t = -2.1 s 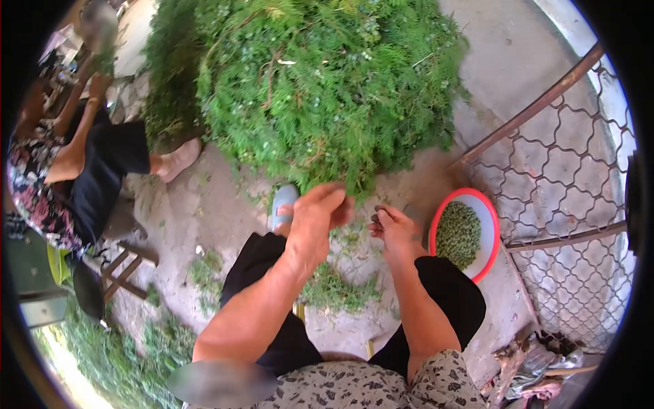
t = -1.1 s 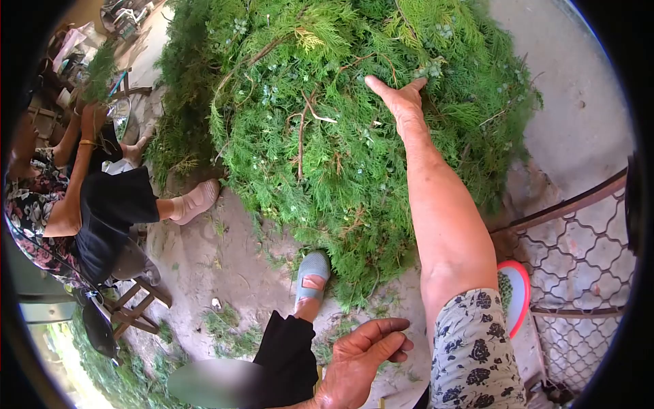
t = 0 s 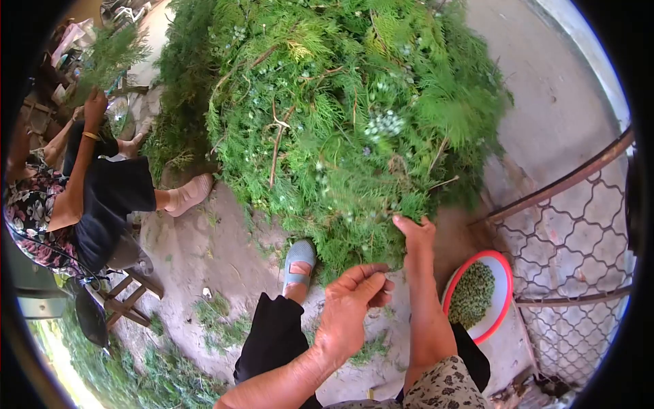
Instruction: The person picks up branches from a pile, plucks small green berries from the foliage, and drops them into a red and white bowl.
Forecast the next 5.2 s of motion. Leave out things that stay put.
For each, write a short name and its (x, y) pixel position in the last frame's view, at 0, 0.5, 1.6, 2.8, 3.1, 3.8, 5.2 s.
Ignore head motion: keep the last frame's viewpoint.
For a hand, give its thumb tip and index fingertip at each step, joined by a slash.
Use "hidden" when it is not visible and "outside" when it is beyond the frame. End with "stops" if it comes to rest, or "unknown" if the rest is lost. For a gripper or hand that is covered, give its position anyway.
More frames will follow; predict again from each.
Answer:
large cypress branch with pale berry cluster: (386, 127) (363, 164) stops
small green cypress sprig: hidden hidden (391, 229) (405, 265) (268, 242) hidden hidden
slender cypress branch with berries: hidden hidden hidden hidden hidden (387, 257) (399, 379)
left hand: (379, 277)/(385, 270) (334, 255)/(341, 250) (280, 233)/(288, 226) (410, 288)/(412, 285) (253, 268)/(258, 262) (167, 340)/(160, 330) outside
right hand: (394, 217)/(398, 210) (385, 259)/(393, 246) (386, 229)/(389, 221) (425, 306)/(413, 300) (461, 286)/(453, 278) (398, 267)/(398, 261) outside

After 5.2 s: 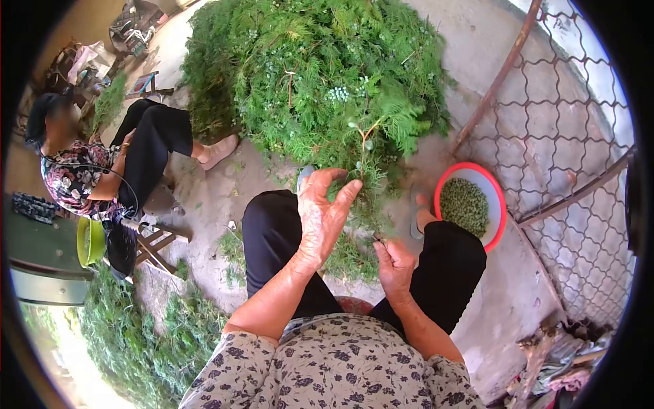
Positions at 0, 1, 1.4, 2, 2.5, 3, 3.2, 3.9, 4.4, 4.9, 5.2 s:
slender cypress branch with berries: (368, 164) (367, 216) (371, 224) (374, 226) (381, 233) (385, 232) (376, 230) (382, 226) (354, 221) (337, 215) (333, 215)
left hand: (352, 184)/(342, 177) (370, 230)/(374, 220) (376, 232)/(381, 231) (378, 234)/(380, 238) (383, 245)/(383, 243) (385, 241)/(383, 242) (382, 238)/(375, 248) (383, 230)/(382, 240) (317, 169)/(330, 177) (284, 162)/(297, 168) (276, 164)/(290, 168)
right hand: (377, 246)/(380, 242) (376, 231)/(379, 216) (381, 237)/(386, 224) (387, 239)/(393, 234) (400, 226)/(395, 219) (397, 235)/(392, 234) (407, 225)/(398, 221) (409, 219)/(407, 219) (498, 208)/(489, 203) (390, 248)/(381, 233) (395, 239)/(388, 235)

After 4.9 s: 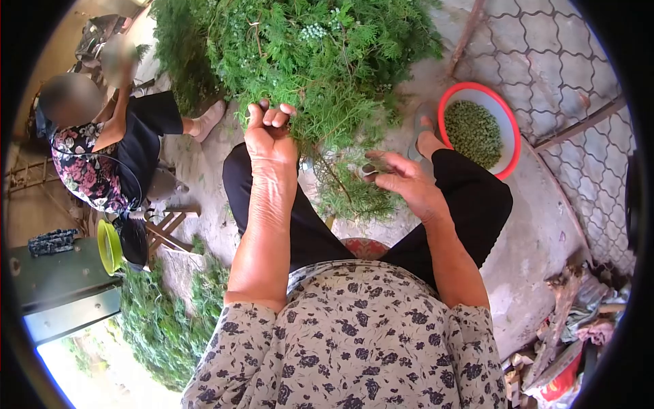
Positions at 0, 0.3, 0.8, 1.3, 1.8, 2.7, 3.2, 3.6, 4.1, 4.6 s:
slender cypress branch with berries: (317, 146) (312, 146) (204, 103) (175, 192) (192, 189) hidden hidden hidden hidden hidden
forked cypress branch with berries: hidden hidden hidden hidden hidden (350, 84) (350, 84) (350, 75) (362, 80) (391, 95)
left hand: (246, 104)/(261, 105) (238, 108)/(254, 108) (195, 97)/(201, 89) (171, 187)/(170, 182) (180, 199)/(173, 172) (184, 179)/(175, 166) (334, 104)/(330, 102) (352, 97)/(349, 99) (371, 128)/(371, 129) (389, 183)/(389, 184)
right hand: (381, 172)/(371, 158) (391, 164)/(383, 161) (409, 171)/(403, 168) (401, 173)/(397, 171) (357, 170)/(352, 167) (400, 150)/(396, 146) (400, 149)/(394, 148) (403, 131)/(395, 134) (399, 135)/(392, 135) (406, 123)/(400, 131)

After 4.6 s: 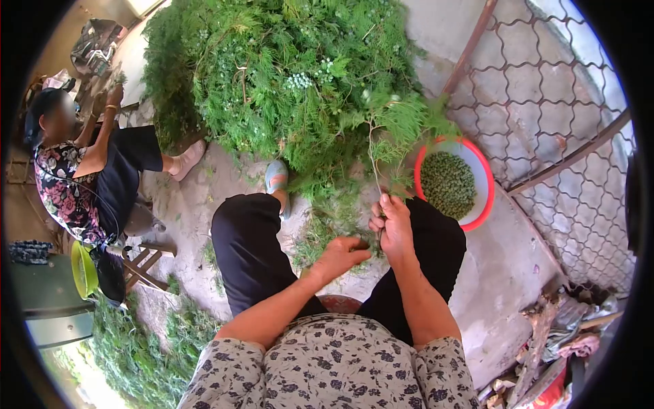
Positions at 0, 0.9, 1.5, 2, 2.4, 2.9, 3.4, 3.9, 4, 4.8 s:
forked cypress branch with berries: (373, 164) (325, 189) (314, 203) (322, 210) (322, 213) (332, 214) (323, 216) (322, 215) (321, 214) (330, 217)
left hand: (367, 251)/(367, 250) (297, 176)/(297, 167) (318, 204)/(313, 187) (326, 216)/(321, 189) (328, 219)/(327, 205) (335, 218)/(332, 213) (338, 224)/(335, 200) (338, 215)/(336, 206) (339, 216)/(336, 206) (335, 220)/(337, 215)
right hand: (386, 194)/(379, 201) (350, 240)/(345, 245) (361, 204)/(366, 196) (340, 209)/(341, 201) (336, 217)/(335, 209) (368, 203)/(367, 195) (343, 208)/(349, 199) (339, 211)/(345, 194) (335, 211)/(341, 195) (366, 199)/(360, 194)

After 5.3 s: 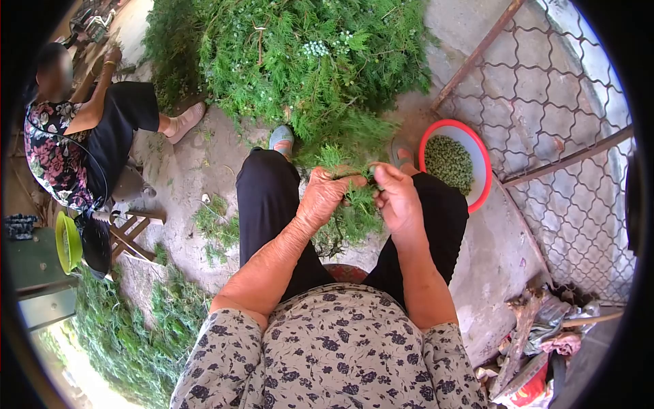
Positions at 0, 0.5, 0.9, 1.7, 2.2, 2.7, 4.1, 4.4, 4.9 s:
forked cypress branch with berries: (349, 176) (354, 176) (353, 171) (358, 174) (357, 175) (347, 179) (349, 179) (355, 162) (413, 158)
left hand: (362, 182)/(363, 175) (356, 170)/(353, 157) (348, 167)/(340, 150) (356, 172)/(351, 163) (358, 176)/(356, 169) (341, 161)/(339, 156) (303, 144)/(312, 147) (302, 136)/(308, 131) (323, 155)/(328, 157)
right hand: (377, 170)/(369, 170) (409, 159)/(398, 151) (402, 164)/(396, 154) (385, 175)/(384, 159) (375, 182)/(370, 170) (393, 168)/(391, 158) (353, 222)/(369, 196) (367, 204)/(371, 196) (410, 183)/(413, 176)

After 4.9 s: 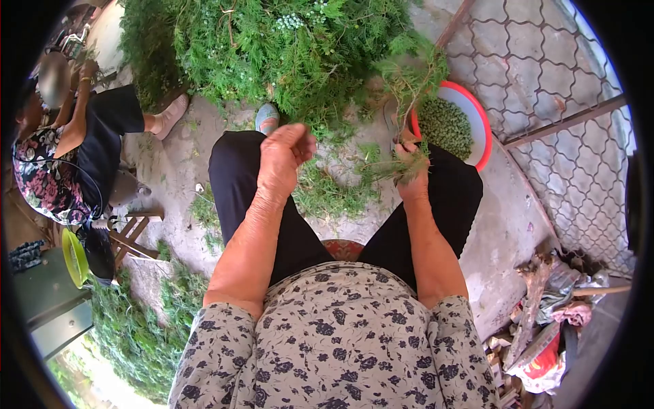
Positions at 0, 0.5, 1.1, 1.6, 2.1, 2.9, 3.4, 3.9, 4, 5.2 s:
forked cypress branch with berries: (401, 121) (384, 127) (346, 144) (336, 152) (330, 156) (342, 164) (343, 169) stops
left hand: (298, 128)/(305, 128) (366, 179)/(365, 164) (342, 154)/(351, 144) (336, 151)/(338, 149) (321, 134)/(327, 133) (350, 160)/(349, 164) (352, 159)/(354, 161) (355, 166)/(357, 166) (356, 166)/(357, 165) (349, 150)/(351, 151)
right hand: (400, 148)/(402, 140) (394, 144)/(388, 142) (371, 162)/(362, 163) (360, 179)/(352, 183) (366, 170)/(361, 168) (357, 151)/(358, 142) (372, 153)/(367, 153) (363, 159)/(363, 158) (374, 154)/(370, 155) (460, 130)/(455, 124)

